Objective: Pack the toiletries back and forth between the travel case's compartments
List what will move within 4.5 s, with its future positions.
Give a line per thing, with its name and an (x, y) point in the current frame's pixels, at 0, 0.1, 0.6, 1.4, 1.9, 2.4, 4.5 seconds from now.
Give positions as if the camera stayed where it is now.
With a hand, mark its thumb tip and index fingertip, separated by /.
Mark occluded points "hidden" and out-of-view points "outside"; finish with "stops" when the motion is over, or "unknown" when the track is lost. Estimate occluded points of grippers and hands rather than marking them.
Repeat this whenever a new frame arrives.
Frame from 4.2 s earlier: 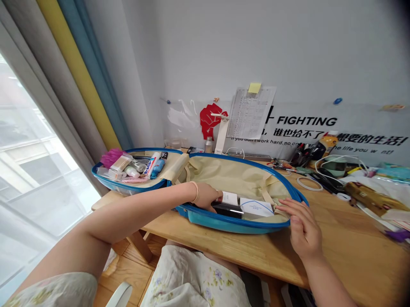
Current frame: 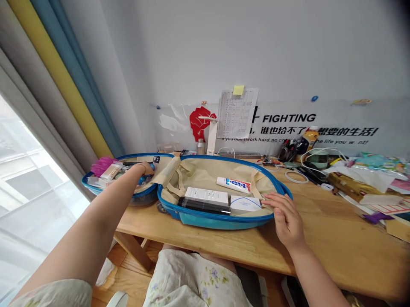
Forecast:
small blue bottle: (143, 178) (144, 174) (213, 164) (230, 186) stops
left hand: (159, 166)/(155, 165) (158, 161)/(153, 158) (211, 171)/(216, 156) (230, 183)/(222, 184) (224, 187)/(223, 183) (225, 187)/(226, 182) unknown

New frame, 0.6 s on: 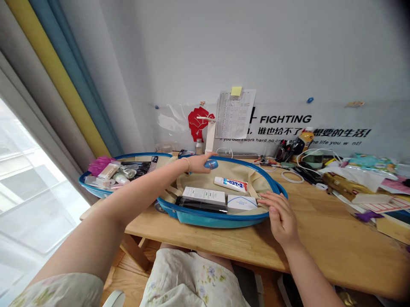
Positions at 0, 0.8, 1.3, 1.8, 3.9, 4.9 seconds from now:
small blue bottle: (211, 164) (227, 186) stops
box of cotton swabs: (108, 173) (108, 173) (108, 173) (108, 173) hidden (246, 206)
left hand: (209, 171)/(213, 156) (228, 183)/(220, 183) (221, 187)/(220, 182) (223, 187)/(224, 182) unknown

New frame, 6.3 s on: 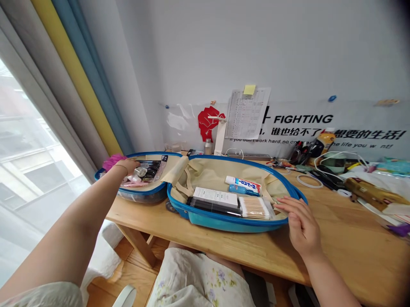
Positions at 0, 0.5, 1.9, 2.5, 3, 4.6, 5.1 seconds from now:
clear glass bottle: hidden (134, 168) (208, 182) stops
white and green tube: (130, 176) (130, 176) (130, 176) (135, 170) (139, 166) (209, 179) (209, 179)

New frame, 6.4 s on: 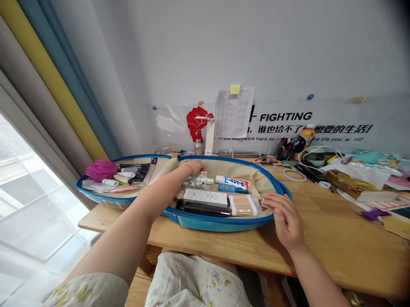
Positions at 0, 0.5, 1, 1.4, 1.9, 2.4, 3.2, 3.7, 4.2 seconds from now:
round pink sponge: (123, 189) (123, 189) (123, 189) (122, 188) (135, 170) (199, 199) (196, 204) stops
small white bottle: (110, 182) (110, 182) (110, 182) (110, 182) (110, 182) (110, 182) (110, 182) (113, 173) (117, 164)
left hand: (202, 175)/(202, 171) (188, 161)/(189, 157) (120, 175)/(119, 175) (124, 184)/(129, 177) (137, 169)/(142, 166) (204, 206)/(202, 195) (193, 191)/(202, 189) (126, 178)/(124, 174) (133, 166)/(132, 163)

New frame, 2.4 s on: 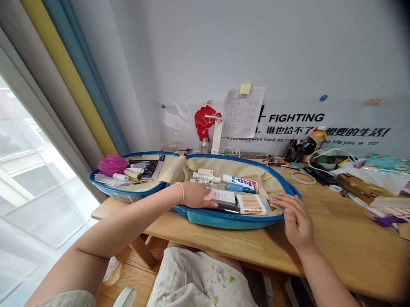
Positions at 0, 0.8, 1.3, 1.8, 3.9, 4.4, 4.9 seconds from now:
small white bottle: (120, 177) (120, 177) (125, 168) (130, 159) (202, 182) stops
small clear vial: hidden hidden hidden hidden hidden (141, 171) (158, 146)
left hand: (213, 204)/(210, 193) (203, 188)/(210, 187) (136, 173)/(135, 169) (144, 162)/(142, 159) (145, 168)/(144, 165) (151, 165)/(150, 160) (163, 150)/(161, 144)

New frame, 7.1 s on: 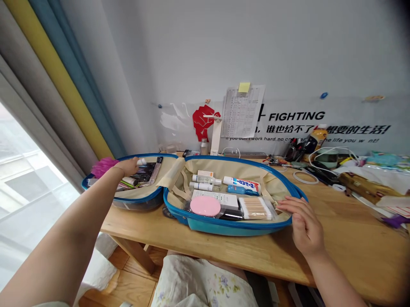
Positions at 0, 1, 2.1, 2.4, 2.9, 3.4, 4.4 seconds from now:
small white tube: (139, 162) (205, 173) stops
cream tube with black cap: (129, 181) (129, 181) (132, 179) (151, 147) (206, 180) (208, 181) (202, 182)
left hand: (145, 167)/(144, 162) (203, 169)/(202, 164) (137, 178)/(136, 173) (150, 154)/(149, 148) (199, 182)/(202, 176) (199, 183)/(204, 176) (133, 182)/(131, 179)

